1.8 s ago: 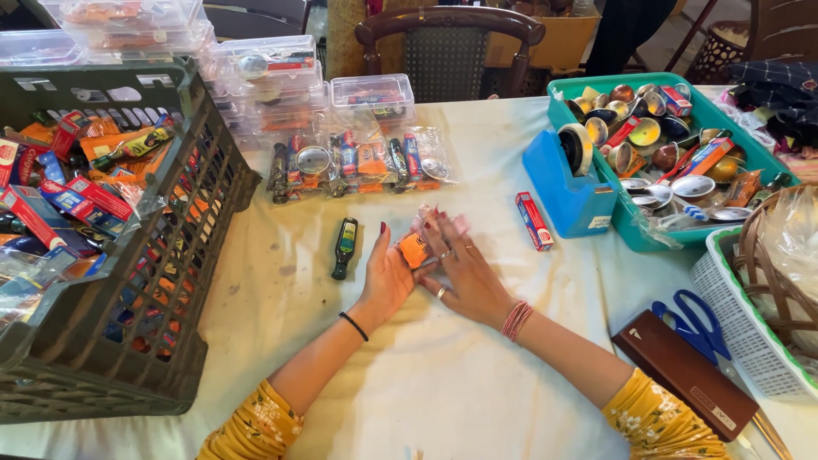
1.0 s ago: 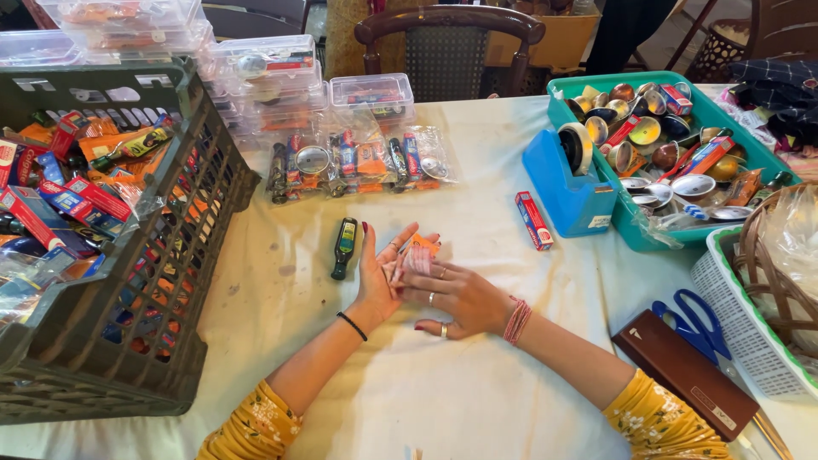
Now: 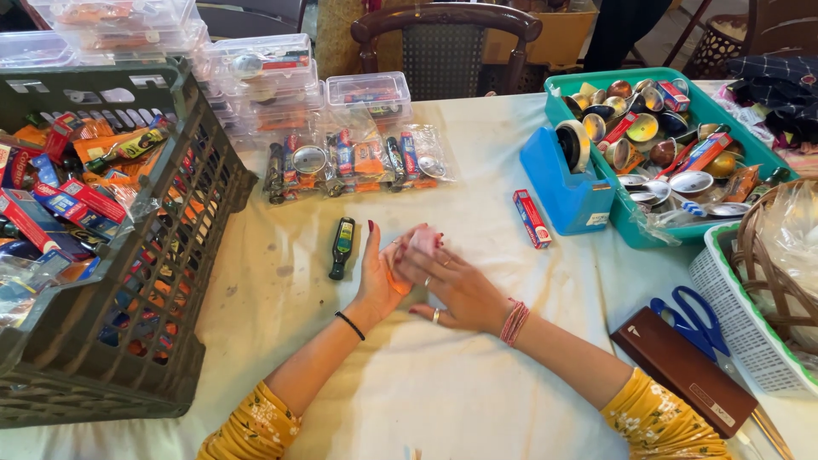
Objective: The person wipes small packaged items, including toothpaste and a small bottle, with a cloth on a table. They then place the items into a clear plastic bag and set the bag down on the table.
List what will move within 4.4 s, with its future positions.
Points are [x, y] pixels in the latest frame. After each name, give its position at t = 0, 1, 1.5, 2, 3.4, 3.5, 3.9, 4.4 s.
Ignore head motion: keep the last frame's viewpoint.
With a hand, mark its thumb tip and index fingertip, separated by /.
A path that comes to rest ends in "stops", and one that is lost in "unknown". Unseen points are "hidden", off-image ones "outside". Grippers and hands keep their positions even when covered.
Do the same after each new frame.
small orange sachet: [400, 279] [405, 277] [494, 219] [513, 222] stops
small dark green bottle: [343, 247] [343, 247] [376, 253] [408, 260] [414, 278] [418, 279] [424, 265] [427, 262]
red and pink cloth: [421, 247] [430, 241] [436, 245] [441, 249] [443, 233] [439, 237] [444, 248] [449, 245]
left hand: [368, 223]/[425, 224] [372, 225]/[424, 224] [391, 254]/[377, 224] [404, 245]/[418, 235] [411, 245]/[421, 268] [427, 260]/[427, 270] [434, 278]/[442, 250] [438, 280]/[444, 249]
right hand: [409, 309]/[399, 261] [426, 287]/[407, 254] [503, 231]/[504, 215] [453, 272]/[430, 255] [428, 288]/[423, 248] [445, 265]/[430, 240] [453, 247]/[448, 240] [452, 250]/[448, 237]

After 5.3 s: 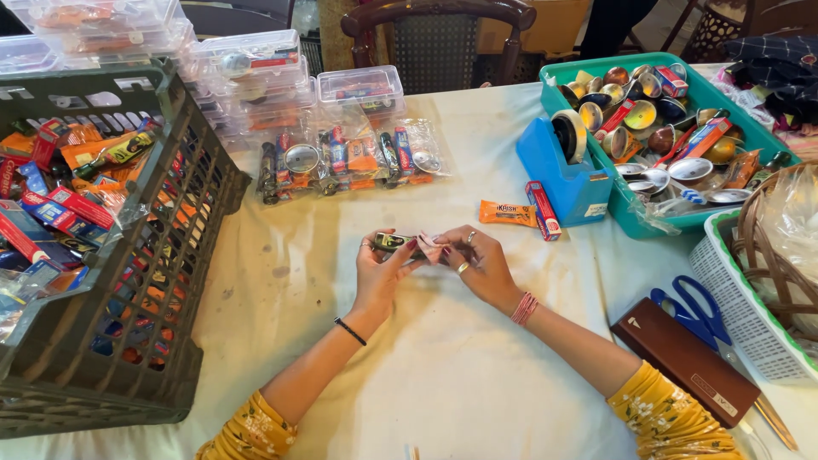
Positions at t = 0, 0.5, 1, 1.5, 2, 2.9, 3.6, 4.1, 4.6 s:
small dark green bottle: [395, 243] [400, 250] [394, 248] [432, 263] [414, 257] [416, 254] [410, 266] [419, 262] [435, 260]
red and pink cloth: [432, 248] [438, 252] [435, 251] [451, 234] [442, 238] [446, 233] [423, 243] [443, 238] [453, 224]
left hand: [408, 245]/[392, 230] [416, 250]/[398, 240] [408, 245]/[392, 238] [438, 269]/[434, 258] [427, 256]/[420, 250] [427, 256]/[423, 249] [403, 241]/[415, 249] [438, 269]/[427, 251] [440, 270]/[424, 242]
right hand: [446, 251]/[439, 242] [439, 261]/[444, 246] [434, 260]/[440, 243] [458, 233]/[456, 235] [452, 243]/[451, 227] [451, 240]/[451, 238] [439, 267]/[425, 251] [456, 243]/[456, 229] [468, 223]/[462, 232]

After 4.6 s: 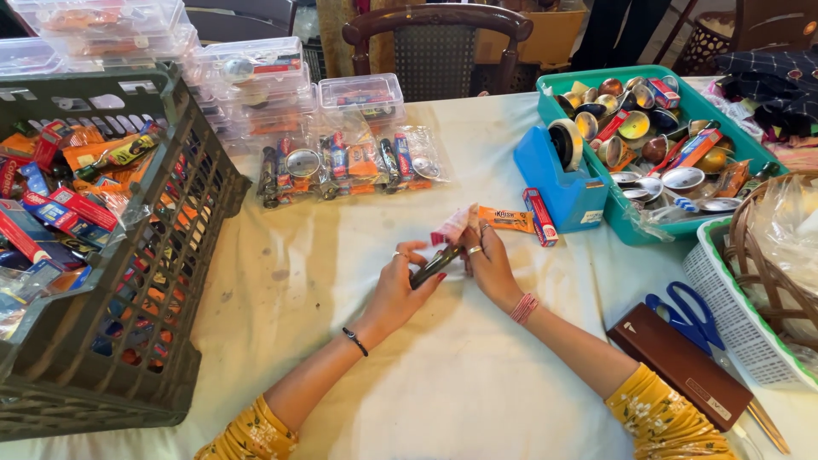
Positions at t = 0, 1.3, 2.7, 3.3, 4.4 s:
red and pink cloth: [452, 229] [449, 237] [463, 241] [456, 246] [433, 243]
left hand: [440, 274]/[424, 246] [429, 264]/[434, 261] [444, 279]/[432, 260] [414, 253]/[419, 251] [407, 252]/[418, 249]
right hand: [466, 229]/[461, 237] [469, 234]/[458, 220] [473, 230]/[468, 255] [460, 238]/[456, 259] [439, 265]/[419, 237]

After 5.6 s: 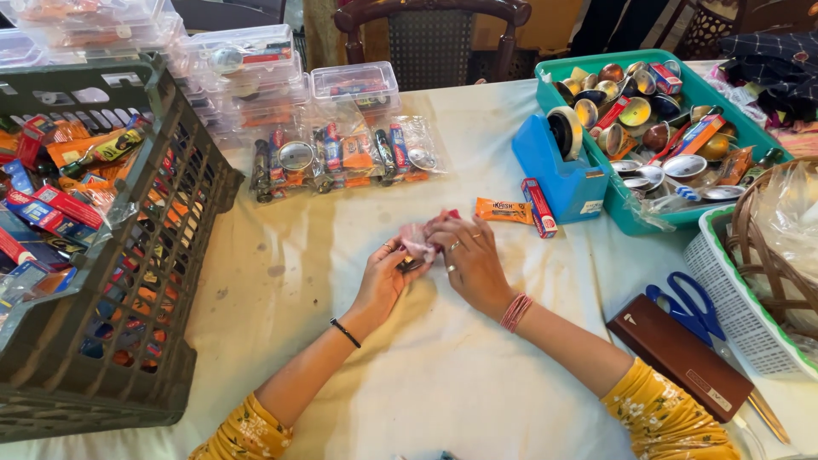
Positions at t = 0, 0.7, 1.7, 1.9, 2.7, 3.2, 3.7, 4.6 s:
small dark green bottle: [414, 258] [409, 260] [418, 239] [414, 254] [425, 233] [434, 251] [443, 269] [449, 251]
red and pink cloth: [423, 236] [418, 235] [411, 236] [424, 227] [414, 243] [419, 260] [444, 233] [448, 231]
left hand: [403, 251]/[413, 237] [405, 252]/[410, 234] [404, 247]/[412, 230] [406, 246]/[416, 230] [375, 230]/[415, 221] [414, 266]/[438, 245] [450, 282]/[451, 276] [448, 277]/[448, 268]
right hand: [451, 252]/[433, 240] [438, 263]/[421, 231] [424, 277]/[414, 239] [431, 266]/[427, 230] [424, 279]/[412, 244] [434, 274]/[420, 248] [449, 245]/[441, 231] [466, 221]/[462, 228]

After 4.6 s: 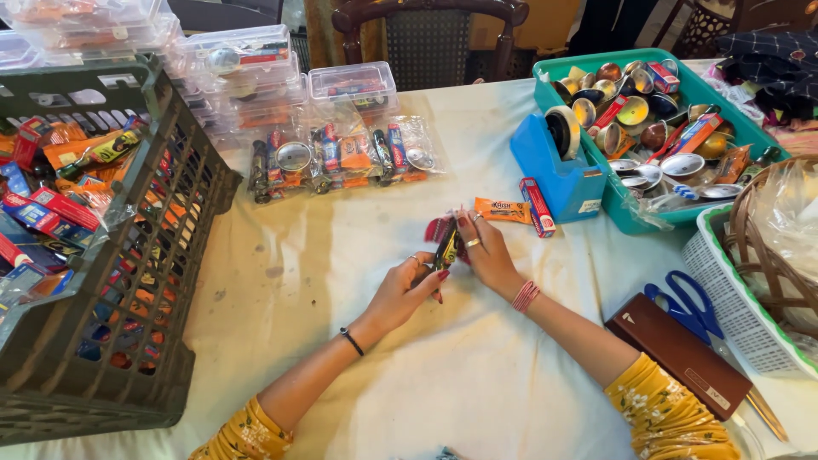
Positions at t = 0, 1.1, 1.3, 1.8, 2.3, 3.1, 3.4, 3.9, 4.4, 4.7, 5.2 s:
small orange sachet: [504, 210] [428, 234] [455, 258] stops
small dark green bottle: [445, 250] [415, 229] [419, 244] [422, 239] stops
small red toothpaste box: [536, 207] [449, 234] [479, 249] stops
red and pink cloth: [444, 230] [447, 243] [461, 230] [523, 218] stops
left hand: [444, 276]/[443, 267] [406, 250]/[399, 231] [420, 259]/[412, 239] [424, 270]/[414, 246] [429, 268]/[416, 242] [431, 270]/[406, 231] stops
right hand: [461, 220]/[457, 227] [450, 243]/[465, 244] [494, 215]/[493, 213] [739, 102]/[762, 104] outside outside outside outside outside outside outside

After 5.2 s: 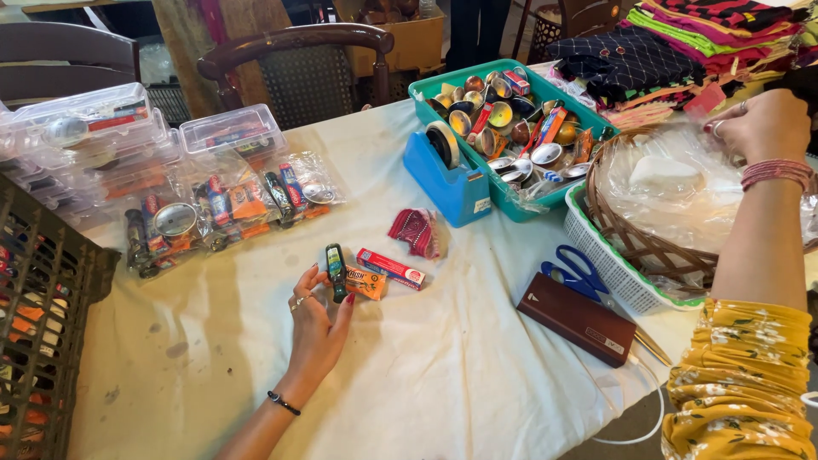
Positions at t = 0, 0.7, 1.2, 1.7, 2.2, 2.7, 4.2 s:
clear plastic bag: [697, 143] [703, 108] [692, 70] [358, 281] [336, 297] [353, 293] [340, 308]
left hand: [351, 302]/[314, 268] [348, 302]/[311, 269] [352, 304]/[314, 271] [314, 300]/[343, 269] [315, 287]/[331, 280] [321, 280]/[339, 276] [319, 288]/[324, 288]
right hand: [713, 130]/[726, 126] [757, 94]/[752, 97] [795, 56]/[766, 48] [345, 221]/[355, 213] [362, 259]/[358, 250] [390, 227]/[387, 244] [362, 289]/[331, 273]

